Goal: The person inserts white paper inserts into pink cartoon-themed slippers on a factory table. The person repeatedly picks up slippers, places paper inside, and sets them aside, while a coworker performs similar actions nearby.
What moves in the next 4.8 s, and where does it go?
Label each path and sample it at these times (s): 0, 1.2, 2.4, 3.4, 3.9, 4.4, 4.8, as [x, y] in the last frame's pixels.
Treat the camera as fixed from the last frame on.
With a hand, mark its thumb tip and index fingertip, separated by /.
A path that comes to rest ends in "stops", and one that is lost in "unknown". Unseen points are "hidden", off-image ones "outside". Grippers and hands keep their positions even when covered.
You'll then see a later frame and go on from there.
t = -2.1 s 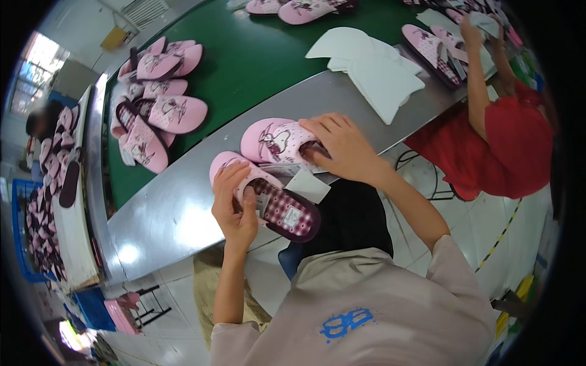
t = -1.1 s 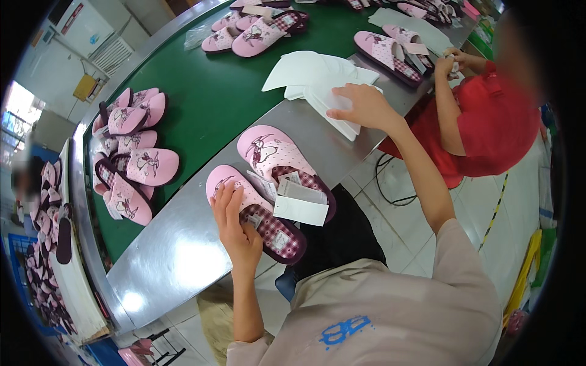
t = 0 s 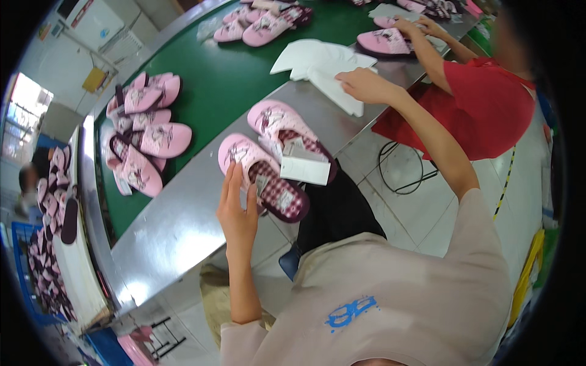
white paper insert: [339, 89] [330, 195] [309, 191] [256, 210] [340, 183] [356, 168] [377, 154]
white paper insert: hidden hidden [315, 210] [336, 82] [336, 87] stops
left hand: [251, 186]/[239, 165] [316, 216]/[298, 171] [309, 200]/[264, 159] [227, 222]/[213, 178] [320, 199]/[253, 162] [323, 189]/[306, 150] [304, 146]/[293, 132]
right hand: [344, 86]/[339, 83] [344, 184]/[331, 195] [325, 243]/[312, 188] [373, 103]/[367, 94] [352, 193]/[349, 175] [368, 189]/[359, 165] [386, 168]/[381, 156]

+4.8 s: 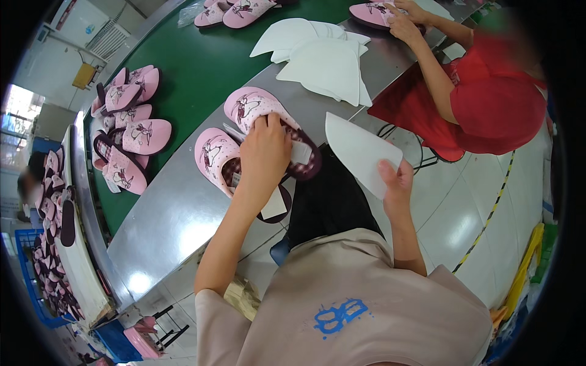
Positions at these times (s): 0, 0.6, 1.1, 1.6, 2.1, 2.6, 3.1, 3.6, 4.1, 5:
pink cartoon slipper: [229, 169] [245, 162] [260, 174] stops
pink cartoon slipper: [270, 126] [275, 112] [271, 114] [278, 116] [272, 116] [270, 114] [275, 116] [276, 116] [274, 115] [276, 110]
white paper insert: [363, 154] [359, 128] [318, 127] [309, 126] [284, 110] hidden hidden hidden hidden hidden
left hand: [288, 135]/[275, 121] [287, 164]/[293, 157] [256, 124]/[259, 91] [270, 135]/[263, 89] [273, 131]/[260, 89] [273, 125]/[261, 88] [274, 123]/[261, 90] [253, 94]/[251, 98] [230, 89]/[229, 101] [231, 99]/[236, 101]
right hand: [379, 162]/[374, 147] [372, 139]/[375, 120] [329, 141]/[337, 128] [318, 140]/[319, 120] [285, 122]/[291, 113] [280, 118]/[276, 108] [291, 140]/[292, 126] [287, 136]/[292, 125] [287, 147]/[283, 127] [250, 129]/[247, 118]

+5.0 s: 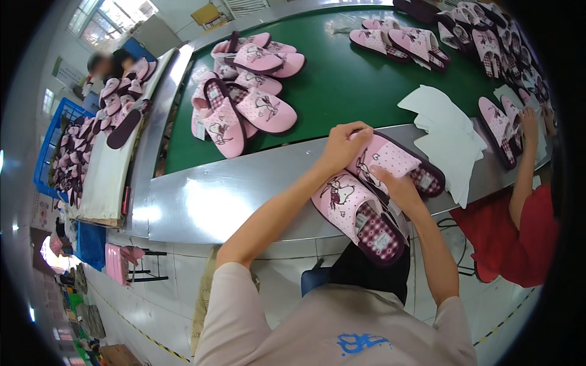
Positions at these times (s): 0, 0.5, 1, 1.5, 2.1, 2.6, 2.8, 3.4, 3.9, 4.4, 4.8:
pink cartoon slipper: [360, 217] [360, 217] [361, 216] [373, 168] hidden hidden hidden hidden hidden hidden hidden
pink cartoon slipper: [396, 166] [391, 158] [395, 168] [399, 121] hidden hidden hidden hidden hidden hidden hidden
pink cartoon slipper: [223, 119] [223, 119] [223, 119] [223, 119] [223, 119] [227, 124] [225, 104] [358, 184] [370, 151] stops
pink cartoon slipper: [201, 112] [201, 112] [201, 112] [201, 112] [201, 112] [205, 104] [214, 112] [360, 235] [354, 215] [344, 206] [343, 203]
left hand: [367, 132]/[369, 135] [360, 128]/[361, 140] [357, 124]/[355, 132] [275, 163]/[281, 148] [236, 112]/[211, 98] [232, 97]/[210, 91] [230, 73]/[209, 67] [367, 256]/[401, 243] [340, 200]/[349, 176] [350, 193]/[345, 182] [336, 197]/[331, 170]
right hand: [371, 169]/[370, 157] [364, 164]/[365, 151] [375, 218]/[381, 185] [396, 144]/[415, 143] [396, 167]/[398, 160] [397, 188]/[398, 178] [395, 184]/[396, 177] [415, 193]/[411, 177] [431, 176]/[433, 164] [421, 158]/[435, 133] [419, 154]/[440, 129]

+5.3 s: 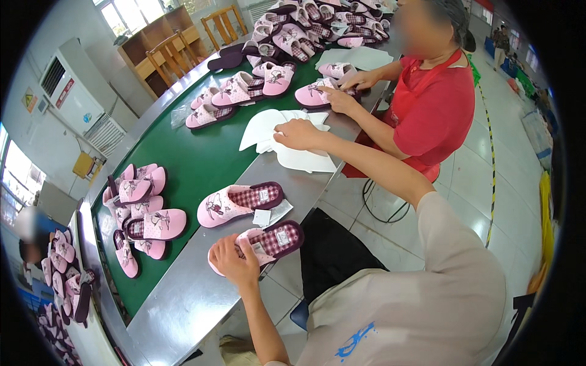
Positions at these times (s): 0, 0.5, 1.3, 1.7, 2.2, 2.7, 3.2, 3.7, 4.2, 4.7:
white paper insert: [304, 148] [269, 204] [286, 266] [311, 224] [279, 241] [268, 241] [268, 225] [291, 208] [280, 250] [271, 272]
pink cartoon slipper: [258, 246] [253, 246] [253, 246] [253, 246] [245, 242] [249, 244] [251, 238] [245, 239] [229, 248] [229, 248]
left hand: [244, 240]/[238, 236] [269, 274]/[211, 227] [270, 269]/[228, 249] [266, 246]/[233, 227] [246, 241]/[232, 227] [253, 269]/[221, 223] [256, 266]/[224, 227] [261, 261]/[235, 229] [257, 261]/[245, 246] [257, 273]/[219, 253]
right hand: [275, 140]/[277, 133] [282, 158]/[272, 162] [322, 254]/[322, 249] [329, 231]/[326, 214] [295, 248]/[295, 234] [272, 248]/[279, 232] [284, 228]/[286, 217] [314, 195]/[305, 191] [294, 255]/[276, 231] [316, 237]/[306, 242]

